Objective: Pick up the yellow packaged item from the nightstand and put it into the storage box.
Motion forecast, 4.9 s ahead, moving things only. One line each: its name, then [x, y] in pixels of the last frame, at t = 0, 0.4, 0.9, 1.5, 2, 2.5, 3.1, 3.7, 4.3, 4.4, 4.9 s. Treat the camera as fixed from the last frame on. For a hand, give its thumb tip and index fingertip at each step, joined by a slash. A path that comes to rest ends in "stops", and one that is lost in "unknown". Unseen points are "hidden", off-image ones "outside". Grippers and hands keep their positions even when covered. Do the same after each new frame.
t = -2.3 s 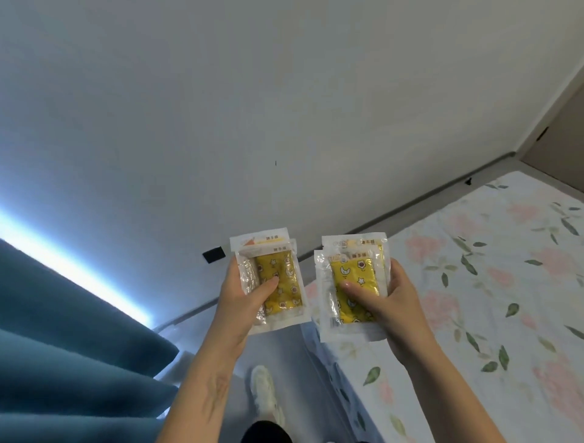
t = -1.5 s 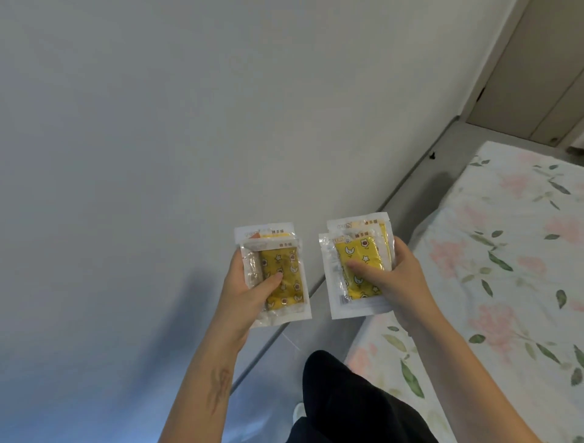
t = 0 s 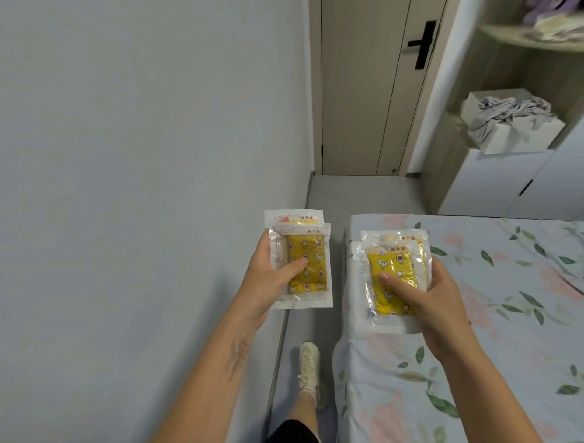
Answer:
yellow hand warmer packets: [300, 260] [300, 163] [310, 124] [339, 70] [377, 54] [413, 37] [459, 36] [536, 10] outside outside outside
yellow hand warmer packets: [392, 281] [364, 165] [371, 127] [376, 66] [408, 52] [436, 33] [479, 28] [551, 8] outside outside outside
left hand: [305, 258]/[294, 230] [304, 159]/[296, 141] [313, 121]/[308, 106] [341, 69]/[338, 59] [380, 54]/[381, 44] [415, 38]/[420, 29] [462, 36]/[469, 28] [542, 10]/[545, 8] outside outside outside
right hand: [380, 276]/[399, 257] [356, 159]/[369, 149] [364, 119]/[377, 114] [371, 64]/[381, 61] [404, 48]/[414, 47] [434, 31]/[445, 27] [479, 24]/[491, 22] outside/[563, 3] outside outside outside

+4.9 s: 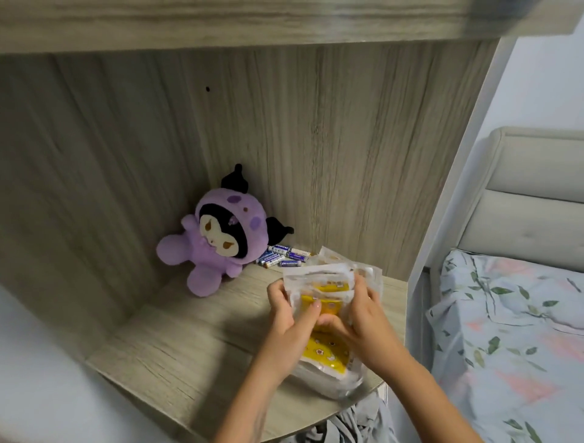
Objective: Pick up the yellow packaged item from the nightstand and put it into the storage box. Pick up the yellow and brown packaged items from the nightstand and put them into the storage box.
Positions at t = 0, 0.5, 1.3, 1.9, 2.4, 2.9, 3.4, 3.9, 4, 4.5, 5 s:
yellow hand warmer packets: [321, 304] [333, 304] [329, 328] [326, 336] [328, 338] [326, 336] [336, 328] hidden hidden hidden hidden
left hand: [323, 300]/[304, 279] [317, 283]/[309, 271] [293, 319]/[290, 281] [324, 336]/[297, 303] [326, 337]/[299, 319] [327, 333]/[301, 305] [369, 354]/[365, 339] outside unknown
right hand: [315, 314]/[328, 267] [317, 312]/[337, 266] [314, 323]/[314, 295] [321, 308]/[311, 279] [332, 318]/[316, 298] [325, 315]/[313, 298] [477, 409]/[471, 390] unknown

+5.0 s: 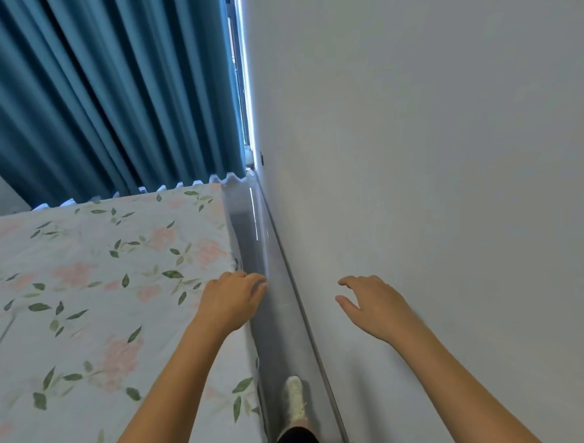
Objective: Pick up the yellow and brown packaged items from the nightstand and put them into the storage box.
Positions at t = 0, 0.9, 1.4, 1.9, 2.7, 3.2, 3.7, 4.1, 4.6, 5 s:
left hand: [263, 279]/[263, 273] [224, 147]/[224, 150] [230, 115]/[229, 120] [204, 98]/[204, 103] [179, 95]/[180, 100] [147, 86]/[145, 90] [78, 88]/[76, 94] [30, 92]/[29, 98] outside outside
right hand: [335, 289]/[335, 274] [261, 143]/[259, 141] [256, 105]/[255, 105] [228, 93]/[228, 94] [209, 83]/[210, 84] [172, 75]/[171, 76] [95, 76]/[92, 78] [45, 80]/[41, 82] outside outside

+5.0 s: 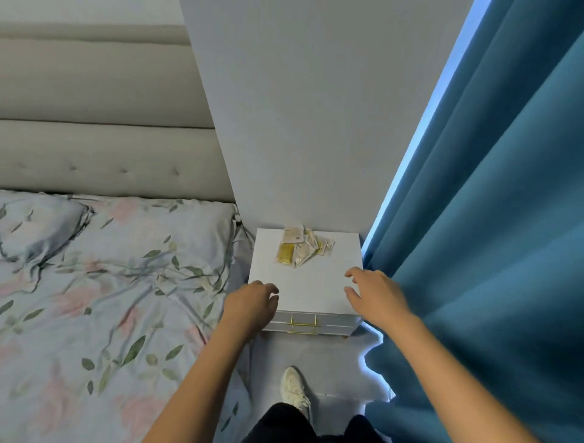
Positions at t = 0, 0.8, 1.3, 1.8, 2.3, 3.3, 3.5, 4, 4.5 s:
beige hand warmer packet: [293, 235] [293, 235] [291, 233] [291, 236] [268, 260] [256, 266] [283, 271] [274, 267] [273, 269]
yellow hand warmer packet: [286, 253] [286, 253] [286, 253] [286, 253] [283, 251] [280, 264] [271, 273] [258, 273] [257, 276]
beige hand warmer packets: [304, 253] [304, 253] [304, 253] [304, 253] [304, 253] [304, 253] [304, 253] [293, 261] [292, 249]
left hand: [276, 291]/[278, 284] [282, 267]/[285, 267] [271, 262]/[275, 261] [269, 260]/[275, 256] [270, 244]/[270, 247] [264, 253]/[262, 254] [277, 254]/[276, 255] [260, 255]/[264, 255] [259, 257]/[264, 258]
right hand: [345, 279]/[344, 265] [323, 266]/[322, 262] [292, 230]/[303, 225] [291, 229]/[294, 233] [278, 235]/[280, 239] [278, 246]/[277, 245] [268, 251]/[265, 248] [290, 266]/[286, 251] [287, 255]/[288, 246]

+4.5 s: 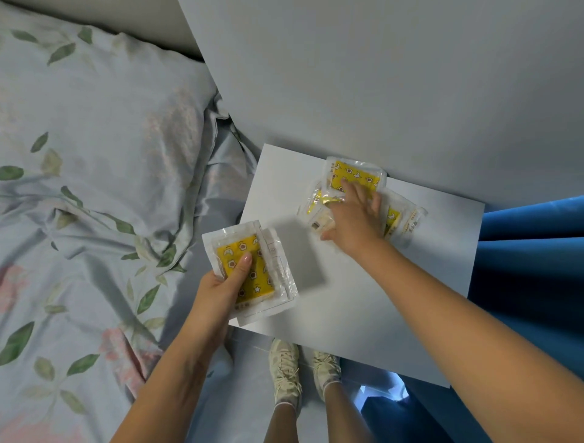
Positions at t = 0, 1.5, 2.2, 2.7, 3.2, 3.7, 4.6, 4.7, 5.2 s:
beige hand warmer packet: [279, 273] [285, 357] hidden hidden hidden hidden hidden hidden hidden
yellow hand warmer packet: [245, 269] [240, 286] hidden hidden hidden hidden hidden hidden hidden
beige hand warmer packets: [332, 219] [348, 262] hidden hidden hidden hidden hidden hidden hidden
left hand: [249, 254]/[260, 254] [251, 294]/[253, 277] unknown
right hand: [318, 231]/[326, 205] [330, 252]/[338, 228] unknown

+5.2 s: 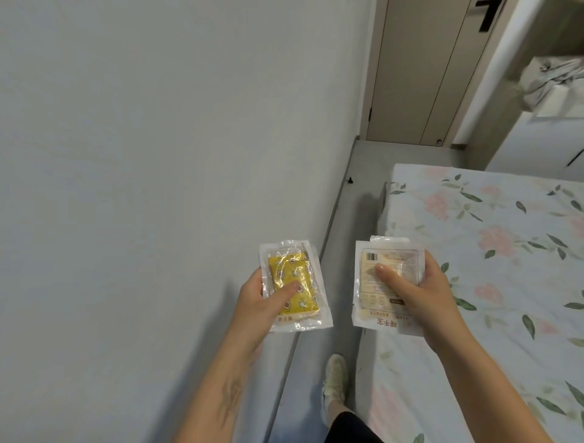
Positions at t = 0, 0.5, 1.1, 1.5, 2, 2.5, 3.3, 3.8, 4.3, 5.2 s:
yellow hand warmer packet: [294, 285] [343, 130] [369, 66] [382, 40] [407, 17] [443, 3] outside outside outside outside
beige hand warmer packets: [389, 286] [405, 134] [416, 69] [427, 42] [443, 15] [472, 3] outside outside outside outside
left hand: [298, 283]/[293, 269] [347, 128]/[344, 122] [372, 62]/[371, 57] [384, 39]/[384, 34] [409, 17]/[410, 13] [445, 2]/[446, 0] outside outside outside outside
right hand: [377, 264]/[390, 251] [399, 122]/[409, 113] [413, 57]/[420, 55] [424, 34]/[430, 32] [442, 8]/[447, 7] outside outside outside outside outside

